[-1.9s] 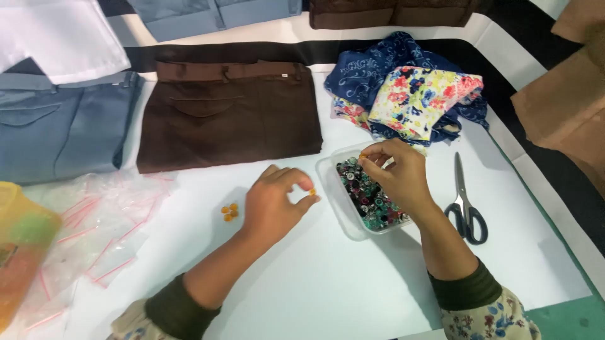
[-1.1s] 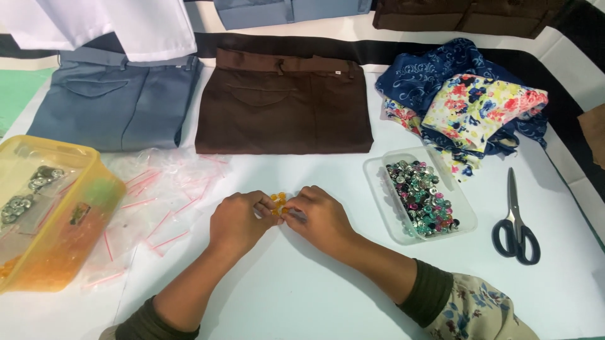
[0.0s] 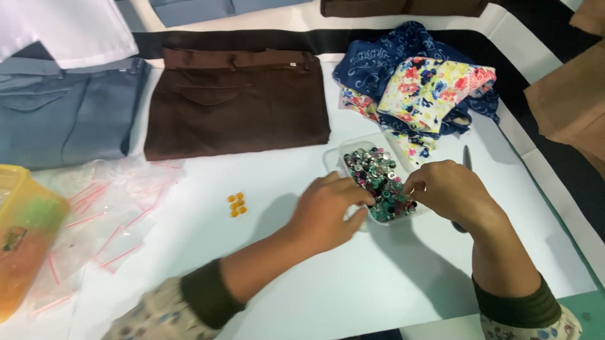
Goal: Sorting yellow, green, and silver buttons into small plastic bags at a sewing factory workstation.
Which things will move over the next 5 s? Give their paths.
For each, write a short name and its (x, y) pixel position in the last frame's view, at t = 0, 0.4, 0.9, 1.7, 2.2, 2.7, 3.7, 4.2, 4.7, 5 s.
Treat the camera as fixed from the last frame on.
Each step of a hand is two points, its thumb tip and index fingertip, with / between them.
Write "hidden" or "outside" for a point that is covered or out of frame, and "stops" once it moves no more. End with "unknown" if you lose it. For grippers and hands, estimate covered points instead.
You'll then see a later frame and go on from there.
yellow button: hidden hidden hidden hidden hidden hidden (367, 200) (225, 223) stops
left hand: (362, 210)/(368, 205) (388, 205)/(389, 208) (386, 200)/(386, 203) (387, 203)/(387, 205) (379, 204)/(382, 201) (379, 202)/(383, 197) (364, 203)/(367, 196) (222, 227)/(223, 221) (226, 233)/(227, 221) (181, 202)/(176, 186)
right hand: (414, 197)/(407, 193) (413, 208)/(406, 199) (409, 209)/(399, 197) (410, 188)/(399, 174) (416, 204)/(416, 205) (417, 204)/(418, 205) (386, 184)/(387, 172) (264, 222)/(263, 220) (238, 224)/(238, 220) (218, 196)/(213, 191)

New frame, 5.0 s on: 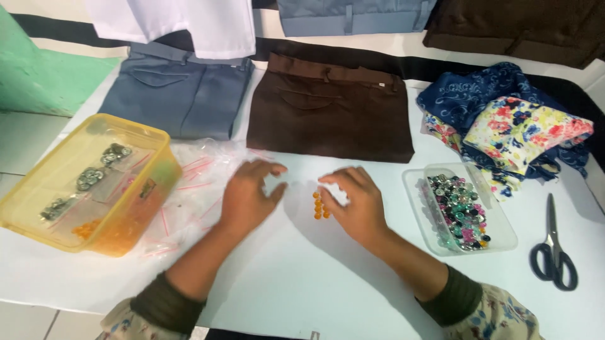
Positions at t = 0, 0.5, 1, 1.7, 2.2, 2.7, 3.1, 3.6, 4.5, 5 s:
small clear zip bag: hidden (261, 156) (293, 159) (289, 171) (287, 176) (286, 169) (287, 170) (287, 171) (286, 177) (286, 177)
yellow button: (316, 195) (316, 195) (316, 195) (316, 195) (316, 195) (316, 195) hidden hidden (304, 167) hidden
left hand: (282, 187)/(283, 172) (258, 158)/(260, 155) (294, 157)/(296, 155) (290, 173)/(286, 174) (308, 186)/(295, 151) (300, 170)/(288, 152) (303, 172)/(291, 154) (305, 174)/(293, 155) (307, 181)/(297, 159) (306, 181)/(295, 159)
right hand: (321, 188)/(321, 183) (285, 170)/(275, 155) (306, 155)/(305, 154) (295, 169)/(291, 164) (301, 177)/(300, 171) (320, 175)/(315, 176) (315, 191)/(310, 191) (321, 188)/(313, 186) (305, 171)/(304, 160) (328, 195)/(315, 194)

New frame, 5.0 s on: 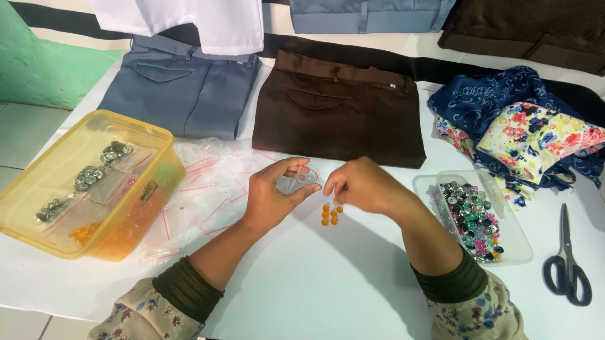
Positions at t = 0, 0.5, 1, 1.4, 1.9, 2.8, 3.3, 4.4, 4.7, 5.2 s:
yellow button: (325, 222) (325, 222) (325, 222) (325, 222) (325, 222) (325, 222) (325, 222) (325, 222) (325, 222) (313, 239)
yellow button: (334, 221) (334, 221) (334, 221) (334, 221) (334, 221) (334, 221) (313, 227) hidden hidden hidden
yellow button: (326, 208) (328, 208) (335, 195) (314, 170) hidden hidden hidden hidden hidden hidden
left hand: (318, 186)/(307, 162) (318, 185)/(308, 163) (319, 187)/(310, 162) (323, 195)/(307, 149) (316, 185)/(299, 145) stops
right hand: (340, 200)/(327, 199) (342, 214)/(325, 209) (339, 202)/(332, 194) (316, 180)/(312, 168) (338, 211)/(326, 205) (332, 220)/(319, 217) (321, 231)/(313, 233) (340, 223)/(333, 215) (330, 230)/(321, 229) (320, 242)/(311, 242)

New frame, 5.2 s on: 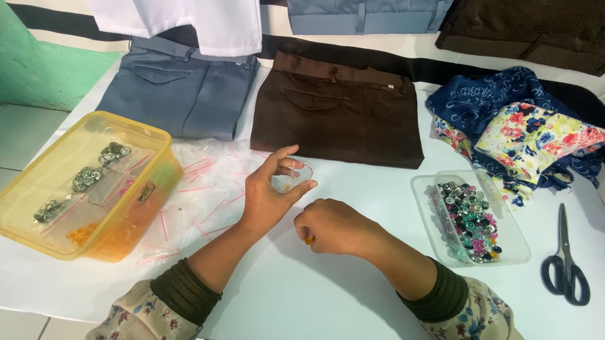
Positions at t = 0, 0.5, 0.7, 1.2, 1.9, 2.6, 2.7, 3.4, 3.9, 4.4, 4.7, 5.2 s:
small clear zip bag: (294, 178) (305, 190) (306, 194) (309, 196) (307, 196) (209, 217) (167, 226) (76, 232) (74, 238) (52, 238) hidden hidden
yellow button: (309, 240) (334, 182) (325, 182) hidden hidden hidden hidden hidden hidden hidden hidden hidden
bag of silver buttons: (53, 214) (53, 214) (53, 214) (53, 214) (53, 214) (53, 214) (53, 214) (33, 213) (31, 216) (30, 220) (29, 223) hidden
left hand: (311, 184)/(296, 149) (325, 205)/(314, 157) (327, 208)/(319, 159) (311, 186)/(318, 159) (306, 171)/(316, 178) (202, 191)/(205, 190) (154, 191)/(155, 194) (37, 216)/(28, 202) (62, 225)/(53, 237) (39, 216)/(56, 205) (188, 201)/(195, 197) (425, 218)/(429, 215)
right hand: (318, 242)/(308, 242) (336, 193)/(332, 182) (327, 192)/(318, 182) (323, 188)/(322, 186) (318, 180)/(314, 165) (213, 207)/(214, 196) (177, 215)/(180, 200) (82, 220)/(87, 212) (90, 244)/(92, 221) (80, 206)/(76, 206) (233, 198)/(228, 203) (480, 197)/(476, 188)

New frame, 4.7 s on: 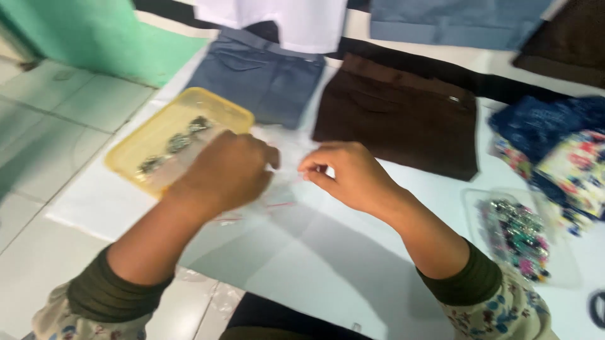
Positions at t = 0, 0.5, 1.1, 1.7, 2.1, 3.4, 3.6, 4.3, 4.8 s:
left hand: (266, 172)/(270, 170) (477, 226)/(481, 223) (502, 222)/(511, 216) (520, 230)/(522, 227) (513, 231)/(517, 230) (378, 200)/(382, 195) (382, 199)/(385, 192) (522, 243)/(527, 238) (510, 240)/(511, 239)
right hand: (310, 174)/(306, 177) (539, 214)/(535, 205) (529, 235)/(523, 215) (555, 229)/(545, 211) (542, 242)/(530, 229) (399, 201)/(397, 196) (397, 205)/(394, 195) (542, 257)/(537, 244) (540, 256)/(532, 245)

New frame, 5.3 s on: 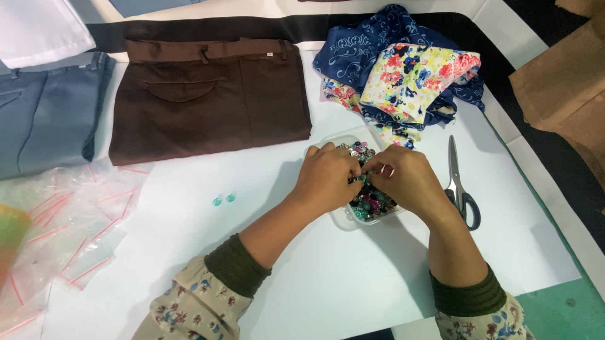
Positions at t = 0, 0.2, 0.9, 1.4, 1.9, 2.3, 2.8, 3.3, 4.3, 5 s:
green button: hidden (337, 184) (219, 209) stops
green button: hidden (351, 155) (235, 203) stops
left hand: (357, 184)/(355, 178) (332, 191)/(331, 182) (210, 218)/(208, 213) (225, 211)/(224, 201) (336, 170)/(341, 167) (336, 168)/(337, 166) (335, 167)/(335, 168) (336, 166)/(337, 167) (336, 159)/(346, 155) (206, 215)/(208, 202)
right hand: (373, 179)/(367, 166) (353, 163)/(352, 149) (239, 207)/(233, 202) (298, 184)/(292, 176) (362, 158)/(356, 152) (358, 162)/(350, 159) (365, 162)/(357, 159) (357, 169)/(355, 161) (361, 159)/(361, 156) (281, 207)/(277, 204)

